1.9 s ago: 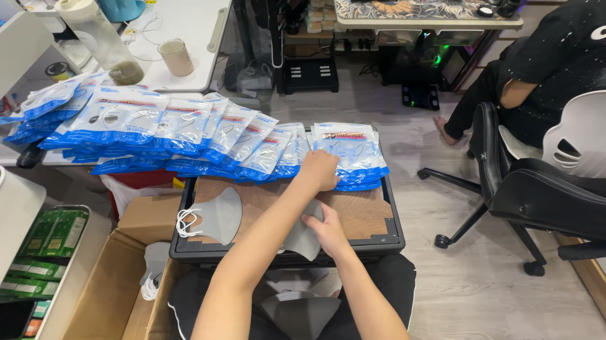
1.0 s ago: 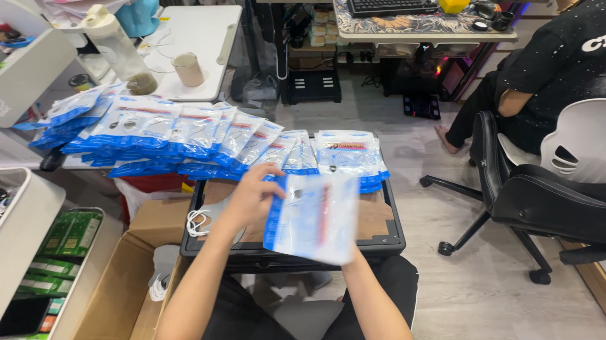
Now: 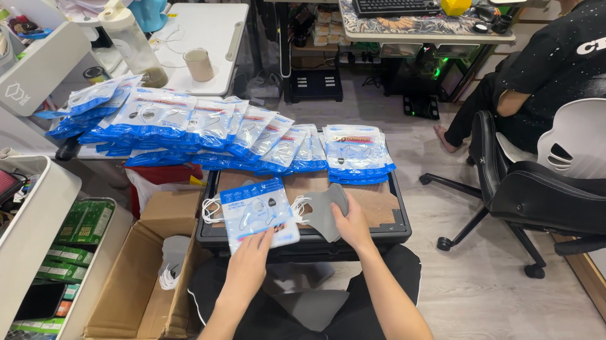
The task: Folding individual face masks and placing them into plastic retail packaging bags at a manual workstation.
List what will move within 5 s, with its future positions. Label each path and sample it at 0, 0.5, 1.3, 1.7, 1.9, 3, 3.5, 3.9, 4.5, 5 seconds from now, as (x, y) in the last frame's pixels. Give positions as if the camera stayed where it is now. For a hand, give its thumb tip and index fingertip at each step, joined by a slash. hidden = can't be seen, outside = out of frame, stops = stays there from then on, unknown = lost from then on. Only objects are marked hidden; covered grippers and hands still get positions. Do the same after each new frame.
blue and white plastic mask bag: (258, 215) (271, 214) (272, 214) (283, 209) (284, 209) (306, 224) (313, 233) (308, 219) (310, 220) (310, 224)
bunch of grey face masks: (324, 212) (324, 215) (317, 224) (325, 226) (327, 223) hidden hidden hidden hidden hidden
left hand: (255, 257)/(270, 229) (283, 245)/(293, 227) (296, 227)/(303, 220) (305, 235)/(318, 213) (308, 237)/(317, 210) (318, 255)/(329, 239) (291, 224)/(297, 223) (291, 198)/(295, 201) (292, 199)/(294, 206) (285, 200)/(291, 201)
right hand: (333, 203)/(334, 192) (321, 214)/(326, 199) (313, 221)/(319, 206) (312, 218)/(320, 213) (316, 212)/(321, 213) (326, 220)/(333, 203) (332, 228)/(326, 223) (315, 203)/(319, 198) (331, 195)/(325, 194) (334, 197)/(329, 200)

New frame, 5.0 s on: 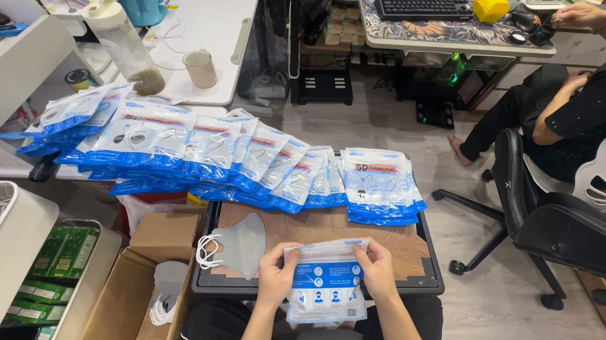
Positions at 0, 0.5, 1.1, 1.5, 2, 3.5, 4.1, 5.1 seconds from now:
blue and white plastic mask bag: (326, 280) (325, 283) (324, 287) (323, 290) (323, 292) (322, 299) (317, 305) (327, 297)
left hand: (298, 250)/(304, 250) (297, 251)/(304, 251) (303, 257)/(304, 257) (305, 258)/(304, 261) (308, 259)/(307, 262) (319, 271)/(320, 271) (327, 277)/(328, 275) (308, 264)/(302, 285)
right hand: (355, 247)/(348, 248) (354, 249)/(348, 250) (349, 255)/(344, 258) (346, 258)/(344, 260) (340, 264)/(337, 264) (335, 271)/(333, 272) (330, 280)/(332, 276) (350, 273)/(351, 274)

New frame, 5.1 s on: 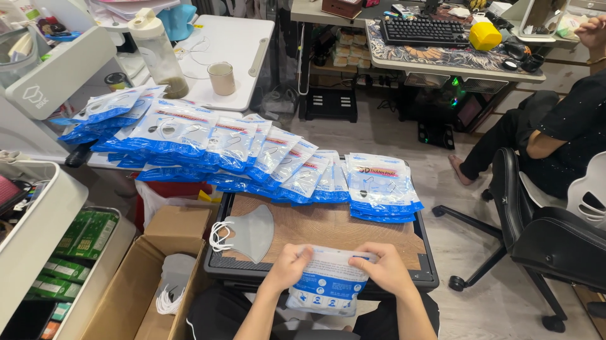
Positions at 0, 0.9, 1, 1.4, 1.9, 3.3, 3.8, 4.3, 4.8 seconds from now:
blue and white plastic mask bag: (329, 280) (251, 170) (167, 106) (113, 106) (110, 104) stops
small bunch of grey face masks: (249, 233) (249, 233) (249, 233) (249, 233) (249, 233) (257, 238) (260, 240) (281, 248) (333, 257)
left hand: (312, 247)/(305, 268) (217, 171)/(218, 175) (147, 112)/(143, 104) (101, 131)/(121, 112) (82, 140)/(65, 104) (251, 226)/(247, 224) (253, 226)/(253, 220) (280, 229)/(284, 227) (335, 240)/(333, 233)
right hand: (350, 259)/(351, 261) (356, 236)/(352, 222) (352, 238)/(348, 227) (352, 238)/(346, 232) (352, 239)/(345, 235) (334, 242)/(331, 234) (335, 242)/(332, 234) (352, 233)/(333, 234) (336, 246)/(329, 242)

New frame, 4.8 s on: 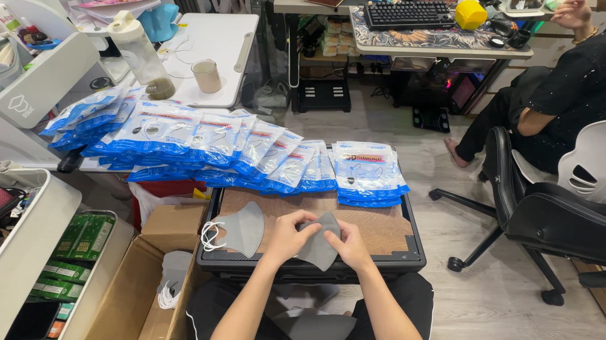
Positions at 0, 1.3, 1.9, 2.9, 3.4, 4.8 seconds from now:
small bunch of grey face masks: (319, 241) (320, 243) (319, 243) (332, 239) (328, 245) (322, 241)
grey face mask: (240, 229) (249, 226) (250, 225) (304, 241) hidden hidden
left hand: (320, 225)/(319, 218) (255, 216)/(243, 207) (253, 219)/(244, 209) (302, 222)/(301, 217) (328, 224)/(323, 220) (246, 219)/(236, 211)
right hand: (322, 230)/(316, 227) (325, 226)/(324, 231) (325, 227)/(325, 233) (332, 218)/(324, 222) (328, 229)/(324, 222) (325, 226)/(323, 225)

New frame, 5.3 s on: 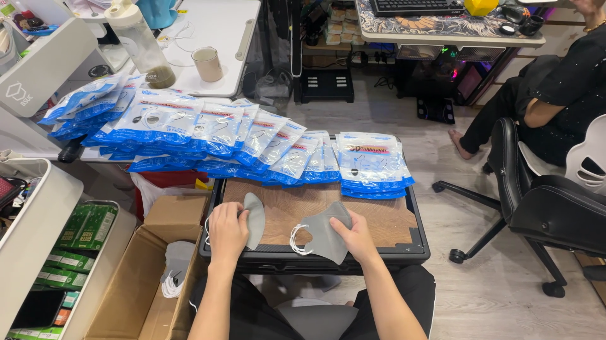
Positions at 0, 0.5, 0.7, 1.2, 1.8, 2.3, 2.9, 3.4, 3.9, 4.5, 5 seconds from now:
small bunch of grey face masks: (326, 233) (328, 233) (338, 231) (334, 231) (335, 232) (326, 232) stops
grey face mask: (250, 220) (283, 222) (321, 229) hidden hidden hidden hidden hidden hidden hidden hidden
thick stack of grey face masks: (176, 265) (176, 265) (176, 265) (176, 265) (176, 265) (176, 265) (176, 265) (176, 265) (179, 251) (177, 240) (181, 236)
left hand: (246, 212)/(241, 213) (279, 213)/(271, 202) (319, 219)/(316, 206) (329, 217)/(325, 208) (330, 217)/(326, 209) (197, 220)/(200, 216) (184, 324)/(183, 317) (194, 309)/(194, 324) (183, 251)/(169, 260) (193, 252)/(170, 267) (199, 250)/(176, 260)

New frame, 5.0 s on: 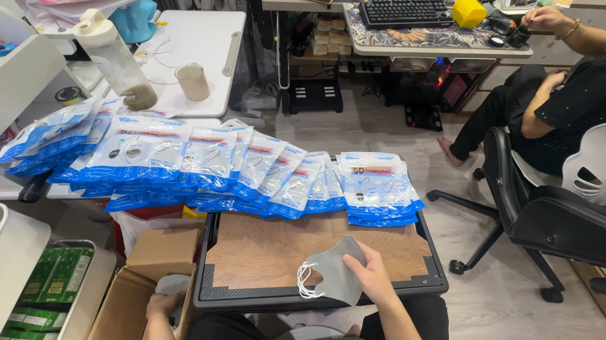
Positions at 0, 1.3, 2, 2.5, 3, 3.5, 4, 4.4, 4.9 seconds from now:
small bunch of grey face masks: (336, 271) (338, 263) (335, 266) (338, 262) (339, 261) (345, 262) stops
thick stack of grey face masks: (172, 291) (246, 330) (268, 316) (278, 311) (265, 312) stops
grey face mask: hidden hidden hidden hidden (257, 250) (320, 269) hidden hidden hidden
left hand: (190, 288)/(164, 300) (260, 263)/(251, 224) (285, 252)/(250, 223) (252, 240)/(242, 225) (246, 237)/(239, 228) (305, 247)/(304, 239) (347, 244)/(343, 238) (346, 245)/(338, 235) (347, 246)/(340, 240)
right hand: (344, 254)/(338, 255) (349, 248)/(342, 238) (340, 253)/(336, 242) (343, 250)/(338, 239) (345, 249)/(340, 238) (345, 248)/(340, 239) (355, 243)/(342, 239) (349, 248)/(341, 235) (344, 248)/(339, 240)

